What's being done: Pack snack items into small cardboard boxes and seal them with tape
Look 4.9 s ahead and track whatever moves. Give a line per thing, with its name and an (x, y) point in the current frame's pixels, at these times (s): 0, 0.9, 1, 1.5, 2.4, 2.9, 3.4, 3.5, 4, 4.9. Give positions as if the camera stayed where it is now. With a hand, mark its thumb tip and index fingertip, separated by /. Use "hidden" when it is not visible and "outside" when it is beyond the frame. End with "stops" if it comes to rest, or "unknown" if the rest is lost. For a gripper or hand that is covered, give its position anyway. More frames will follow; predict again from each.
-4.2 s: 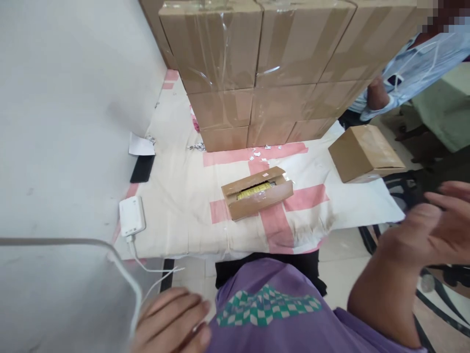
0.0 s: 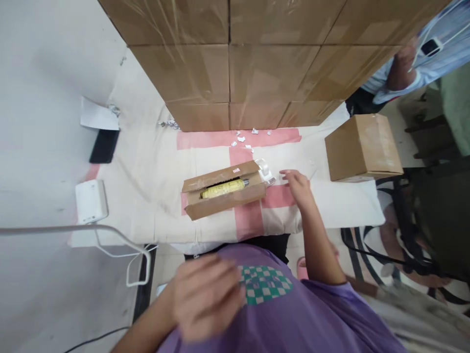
small oblong cardboard box: (224, 190) (225, 183) (225, 183) (225, 183) (225, 182) (225, 182) (226, 180) (225, 181) (218, 173) (213, 173)
left hand: (230, 278)/(242, 266) (228, 201)/(230, 179) (229, 201)/(230, 179) (229, 200)/(230, 179) (229, 200)/(231, 176) (228, 199)/(232, 177) (227, 198)/(232, 177) (228, 198)/(232, 176) (221, 189)/(223, 167) (267, 189)/(270, 176)
right hand: (288, 168)/(282, 173) (269, 172)/(270, 180) (270, 172)/(271, 180) (274, 177)/(273, 183) (273, 178)/(275, 186) (273, 177)/(279, 188) (275, 180)/(279, 191) (276, 182)/(280, 193) (278, 183)/(281, 195) (277, 185)/(282, 198)

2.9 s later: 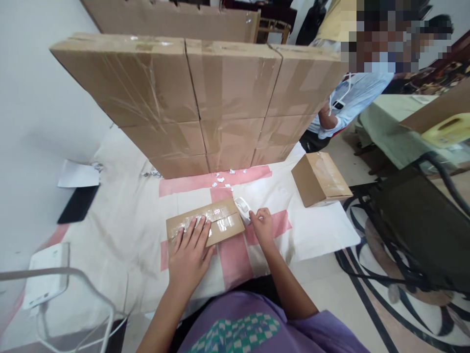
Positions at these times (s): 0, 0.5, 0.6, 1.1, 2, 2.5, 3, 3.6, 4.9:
small oblong cardboard box: (205, 226) (206, 223) (205, 224) (198, 217) (193, 217) stops
left hand: (210, 243)/(210, 220) (209, 242)/(211, 220) (209, 242)/(210, 220) (202, 233)/(201, 211) (249, 224)/(250, 211) (249, 224)/(252, 212) (249, 224)/(251, 214) (249, 224)/(251, 214) (248, 229)/(256, 219)
right hand: (251, 212)/(258, 222) (254, 215)/(259, 225) (255, 217)/(260, 227) (256, 217)/(261, 229) (256, 220)/(263, 232) (257, 222)/(262, 234) (256, 222)/(260, 233) (254, 221)/(257, 230) (259, 225)/(262, 237)

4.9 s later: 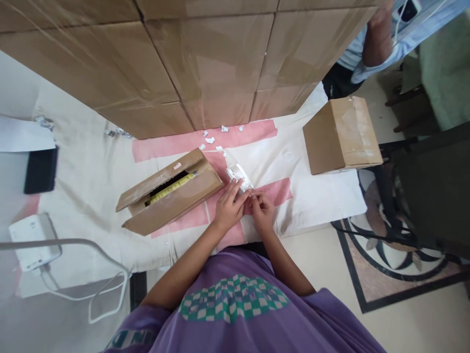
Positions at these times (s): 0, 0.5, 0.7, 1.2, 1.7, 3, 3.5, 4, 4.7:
left hand: (242, 200)/(251, 190) (241, 200)/(249, 190) (242, 199)/(247, 187) (246, 199)/(244, 182) (251, 189)/(242, 172) (251, 189)/(237, 170) (245, 191)/(236, 171) stops

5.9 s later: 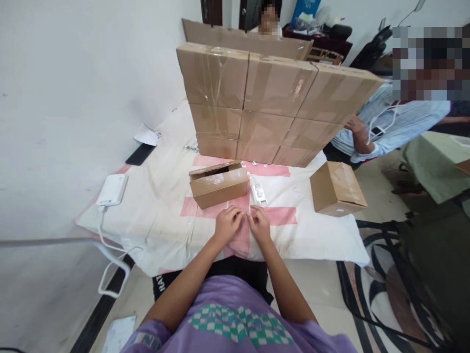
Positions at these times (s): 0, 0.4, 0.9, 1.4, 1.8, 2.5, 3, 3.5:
small oblong cardboard box: (219, 184) (219, 184) (210, 178) (214, 180) stops
left hand: (241, 213)/(243, 216) (191, 205)/(192, 210) (179, 171)/(179, 182) (195, 169)/(192, 179) (194, 183)/(191, 178) (195, 191)/(185, 187) (192, 185)/(185, 178) (189, 183)/(185, 178)
right hand: (251, 213)/(253, 221) (241, 196)/(246, 187) (216, 180)/(214, 170) stops

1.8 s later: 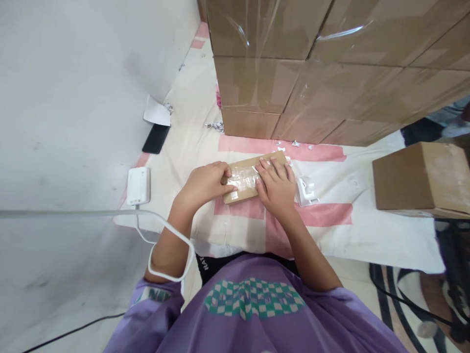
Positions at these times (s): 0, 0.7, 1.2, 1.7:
left hand: (232, 186)/(227, 179) (239, 203)/(225, 198) (231, 192)/(222, 184) (226, 188)/(220, 181)

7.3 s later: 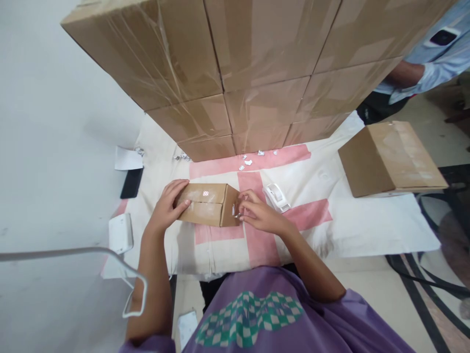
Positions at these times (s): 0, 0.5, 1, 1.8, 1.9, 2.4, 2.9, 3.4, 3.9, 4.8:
small white sticker: (237, 216) (237, 214) (252, 217) (245, 230) (243, 229) (234, 243) (237, 240) (237, 239) (249, 244) hidden
left hand: (189, 199)/(189, 183) (191, 199)/(191, 183) (201, 201)/(199, 185) (243, 233)/(245, 238) (242, 232)/(244, 239) (234, 244)/(236, 247) (235, 242)/(238, 243) (235, 241)/(238, 242) (245, 248)/(250, 247) (197, 198)/(195, 187)
right hand: (242, 218)/(241, 216) (240, 215)/(240, 212) (252, 221)/(255, 217) (253, 228)/(251, 229) (259, 220)/(258, 221) (268, 159)/(263, 154) (266, 152)/(263, 153) (268, 153)/(271, 152) (250, 247)/(246, 246) (239, 230)/(239, 229)

